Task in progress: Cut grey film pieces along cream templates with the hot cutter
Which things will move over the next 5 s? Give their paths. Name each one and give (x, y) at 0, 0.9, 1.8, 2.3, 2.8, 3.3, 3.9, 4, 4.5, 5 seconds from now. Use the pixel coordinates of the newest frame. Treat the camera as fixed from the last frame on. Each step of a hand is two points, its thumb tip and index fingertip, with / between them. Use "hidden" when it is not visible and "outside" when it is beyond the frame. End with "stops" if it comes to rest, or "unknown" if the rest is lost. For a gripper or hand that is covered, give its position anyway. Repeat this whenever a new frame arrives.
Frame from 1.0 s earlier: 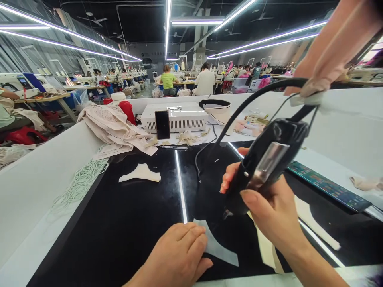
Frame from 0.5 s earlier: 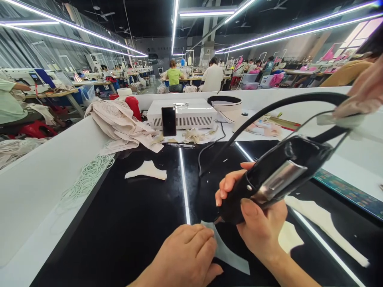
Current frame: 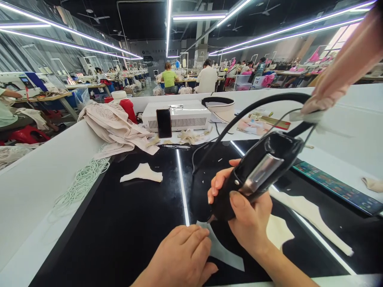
black hot cutter: (254, 175) (237, 176) (363, 222) (359, 223) (361, 222) (359, 221) (368, 230) (359, 229) (312, 200) (245, 195)
translucent grey film piece: (215, 245) (215, 245) (211, 241) (211, 241) (204, 231) (202, 231) (202, 229) (201, 229) (205, 240) (190, 248)
left hand: (220, 265)/(211, 243) (223, 266)/(212, 243) (225, 282)/(221, 247) (225, 282)/(220, 246) outside/(240, 264) outside/(237, 259) outside/(236, 257) outside/(236, 256) (190, 250)/(198, 230) (180, 258)/(180, 247)
right hand: (229, 190)/(233, 169) (211, 184)/(219, 169) (318, 254)/(295, 199) (315, 255)/(292, 201) (311, 253)/(294, 202) (316, 254)/(295, 200) (317, 254)/(294, 204) (309, 250)/(292, 204) (253, 235)/(262, 190) (199, 225)/(209, 188)

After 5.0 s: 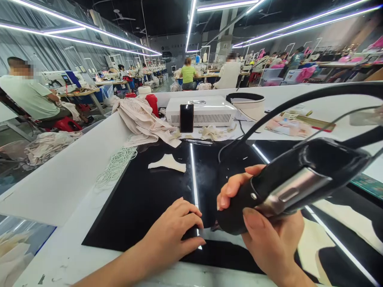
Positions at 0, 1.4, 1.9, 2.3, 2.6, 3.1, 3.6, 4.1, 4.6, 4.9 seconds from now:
black hot cutter: (290, 185) (282, 189) (342, 194) (325, 189) (308, 189) (309, 202) (305, 210) (298, 205) (312, 196) (323, 193)
translucent grey film piece: (212, 234) (210, 235) (230, 240) (232, 240) (232, 242) (229, 246) (219, 249) (221, 223) (220, 217) (214, 212)
left hand: (202, 241)/(203, 232) (191, 227)/(209, 234) (212, 245)/(227, 236) (223, 268)/(241, 224) (224, 281)/(240, 224) (221, 277)/(239, 220) (220, 277)/(239, 222) (206, 231)/(210, 230) (200, 202)/(209, 207) (201, 204)/(211, 202)
right hand: (243, 204)/(251, 174) (244, 205)/(244, 177) (288, 203)/(285, 176) (276, 202)/(276, 174) (268, 204)/(269, 176) (272, 217)/(267, 182) (257, 224)/(254, 193) (273, 216)/(268, 184) (280, 198)/(282, 177) (284, 196)/(288, 175)

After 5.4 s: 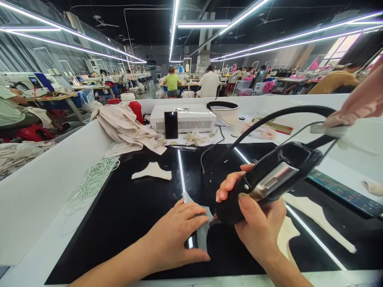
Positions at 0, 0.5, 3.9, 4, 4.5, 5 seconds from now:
black hot cutter: (266, 182) (267, 182) (286, 204) (287, 204) (286, 204) (265, 187)
translucent grey film piece: (202, 219) (202, 219) (220, 217) (213, 217) (207, 214) (203, 224)
right hand: (239, 190)/(244, 172) (237, 190)/(244, 173) (253, 211)/(255, 192) (257, 212)/(258, 187) (257, 214)/(253, 185) (238, 195)/(241, 176)

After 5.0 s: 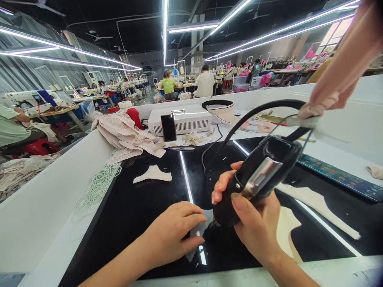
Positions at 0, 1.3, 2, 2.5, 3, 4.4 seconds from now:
black hot cutter: (256, 180) (252, 187) (248, 198) (272, 174) (262, 177) (270, 166)
translucent grey film piece: (203, 222) (200, 229) (197, 238) (205, 226) stops
left hand: (201, 242)/(208, 224) (205, 264)/(213, 226) (210, 275)/(213, 226) (216, 273)/(215, 220) (215, 273)/(214, 220) (195, 220)/(199, 210)
right hand: (231, 190)/(234, 171) (227, 202)/(229, 177) (219, 216)/(220, 188) (242, 180)/(249, 164) (235, 183)/(242, 166) (244, 177)/(259, 159)

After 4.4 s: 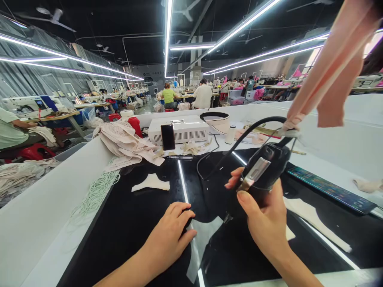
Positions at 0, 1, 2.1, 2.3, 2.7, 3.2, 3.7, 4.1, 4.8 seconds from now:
black hot cutter: (259, 177) (264, 169) stops
translucent grey film piece: (202, 234) (156, 186) (152, 183) (155, 182) (152, 181) stops
translucent grey film piece: (289, 233) (289, 233) (289, 233) (289, 233) (289, 233) (289, 233) (289, 233) (289, 233) (277, 229)
left hand: (192, 231)/(196, 220) (154, 183)/(153, 175) (148, 179)/(150, 172) (160, 187)/(162, 181) (234, 247)/(236, 247) (260, 246)/(261, 240) (251, 250)/(260, 241) (251, 249)/(261, 242) (254, 251)/(266, 246)
right hand: (236, 186)/(250, 170) (163, 184)/(163, 189) (163, 207)/(158, 208) (188, 247)/(186, 249) (277, 243)/(271, 242) (276, 242)/(266, 248) (276, 245)/(273, 255) (280, 246)/(275, 256) (279, 246)/(271, 255)

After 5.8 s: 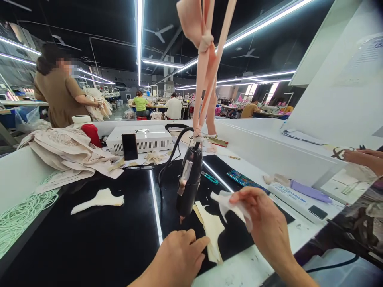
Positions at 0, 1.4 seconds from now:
translucent grey film piece: (230, 206) (149, 260)
left hand: (197, 252)/(207, 243) (146, 242)/(137, 247)
right hand: (256, 192)/(240, 195) (165, 262)/(168, 266)

